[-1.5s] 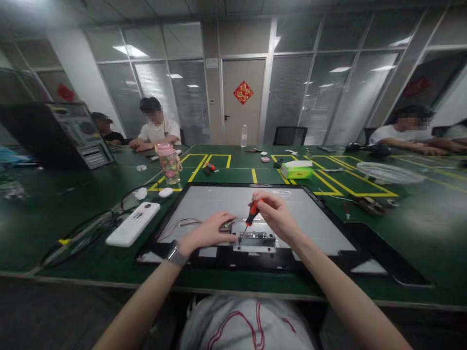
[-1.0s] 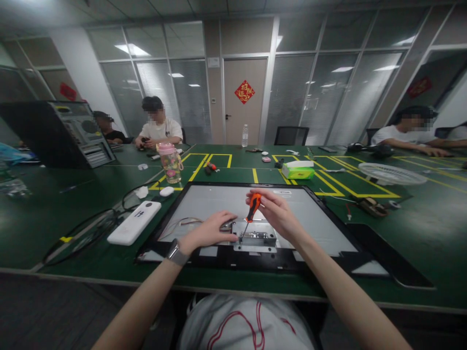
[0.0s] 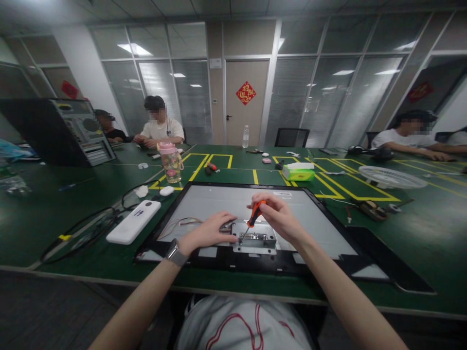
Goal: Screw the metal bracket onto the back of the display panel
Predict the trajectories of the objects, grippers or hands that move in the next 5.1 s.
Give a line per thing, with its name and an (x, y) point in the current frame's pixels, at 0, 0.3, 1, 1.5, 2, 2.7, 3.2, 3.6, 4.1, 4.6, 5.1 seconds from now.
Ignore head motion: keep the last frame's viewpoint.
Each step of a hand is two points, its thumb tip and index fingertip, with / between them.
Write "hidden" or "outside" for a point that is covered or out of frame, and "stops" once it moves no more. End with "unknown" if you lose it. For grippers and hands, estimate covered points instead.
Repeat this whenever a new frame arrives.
right hand: (249, 212)/(242, 209) (251, 208)/(240, 202) (249, 208)/(243, 204) (244, 211)/(241, 205) (248, 208)/(238, 198) (245, 209)/(242, 204) (248, 207)/(243, 204) (244, 210)/(240, 202) (247, 209)/(237, 203) (246, 207)/(241, 201) (246, 212)/(236, 207)

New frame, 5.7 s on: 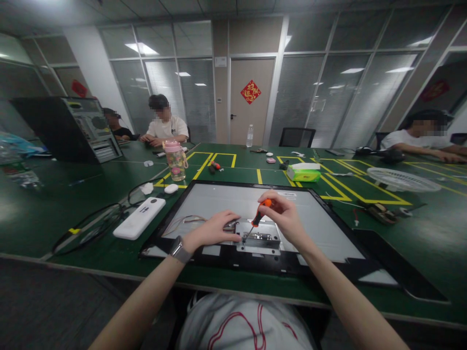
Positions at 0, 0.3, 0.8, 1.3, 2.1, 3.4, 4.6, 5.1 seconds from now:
right hand: (247, 214)/(247, 211) (254, 205)/(243, 199) (246, 212)/(244, 207) (250, 215)/(250, 213) (253, 209)/(242, 199) (251, 209)/(243, 201) (252, 215)/(247, 212) (247, 214)/(243, 205)

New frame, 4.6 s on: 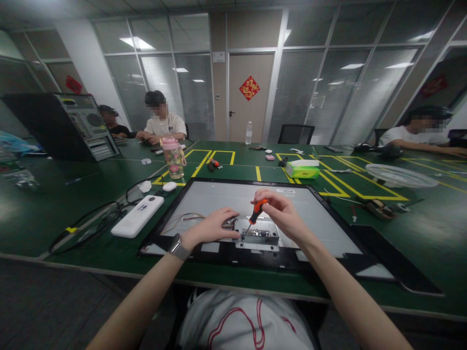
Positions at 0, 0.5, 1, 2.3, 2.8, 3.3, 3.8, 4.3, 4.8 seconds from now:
right hand: (251, 212)/(246, 209) (246, 211)/(242, 202) (248, 209)/(246, 208) (245, 210)/(242, 200) (249, 211)/(248, 211) (252, 207)/(244, 203) (255, 203)/(243, 198) (250, 208)/(247, 205) (254, 205)/(242, 200)

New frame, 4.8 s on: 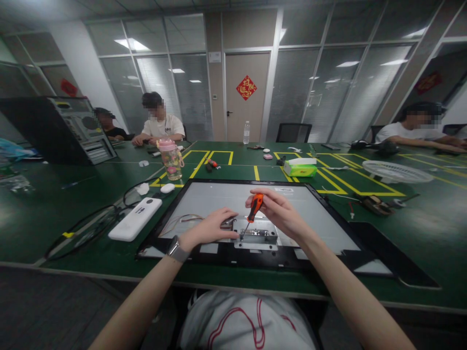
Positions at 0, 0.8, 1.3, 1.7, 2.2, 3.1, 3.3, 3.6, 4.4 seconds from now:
orange and black screwdriver: (252, 215) (252, 214) (252, 213) (251, 213) (269, 210) (267, 215) stops
right hand: (251, 205)/(239, 200) (251, 203)/(240, 195) (248, 206)/(238, 194) (245, 208)/(238, 193) (254, 200)/(252, 189) (256, 203)/(253, 206) (257, 201)/(250, 200) (257, 199)/(249, 198) (258, 199)/(256, 204)

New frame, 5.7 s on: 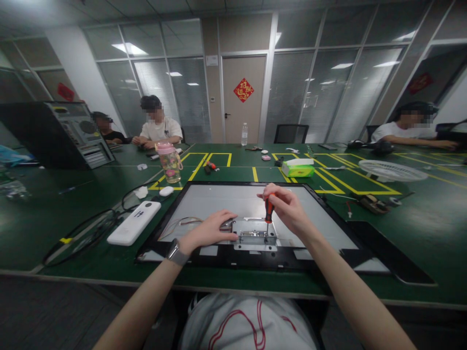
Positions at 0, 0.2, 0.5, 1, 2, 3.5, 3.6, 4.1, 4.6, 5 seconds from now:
orange and black screwdriver: (269, 216) (268, 214) (268, 215) (267, 214) (269, 217) (278, 215) stops
right hand: (256, 203)/(253, 203) (260, 198)/(253, 201) (257, 202)/(251, 200) (258, 199)/(251, 200) (261, 204)/(250, 203) (267, 206)/(264, 203) (273, 204)/(261, 199) (271, 203)/(263, 201) (271, 203)/(263, 201) (273, 201)/(263, 198)

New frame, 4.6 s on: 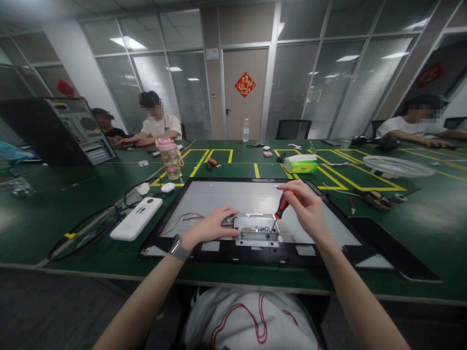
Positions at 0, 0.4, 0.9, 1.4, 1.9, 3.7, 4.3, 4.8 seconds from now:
orange and black screwdriver: (280, 210) (279, 210) (277, 209) (278, 212) (276, 211) (271, 213) stops
black smartphone: (390, 248) (390, 248) (390, 248) (390, 248) (390, 248) hidden (398, 250) (402, 246)
left hand: (227, 241)/(229, 221) (227, 241)/(229, 222) (227, 240)/(228, 221) (227, 240)/(229, 221) (246, 227)/(252, 199) (254, 204)/(251, 195) (252, 204)/(248, 195) (252, 205)/(247, 196)

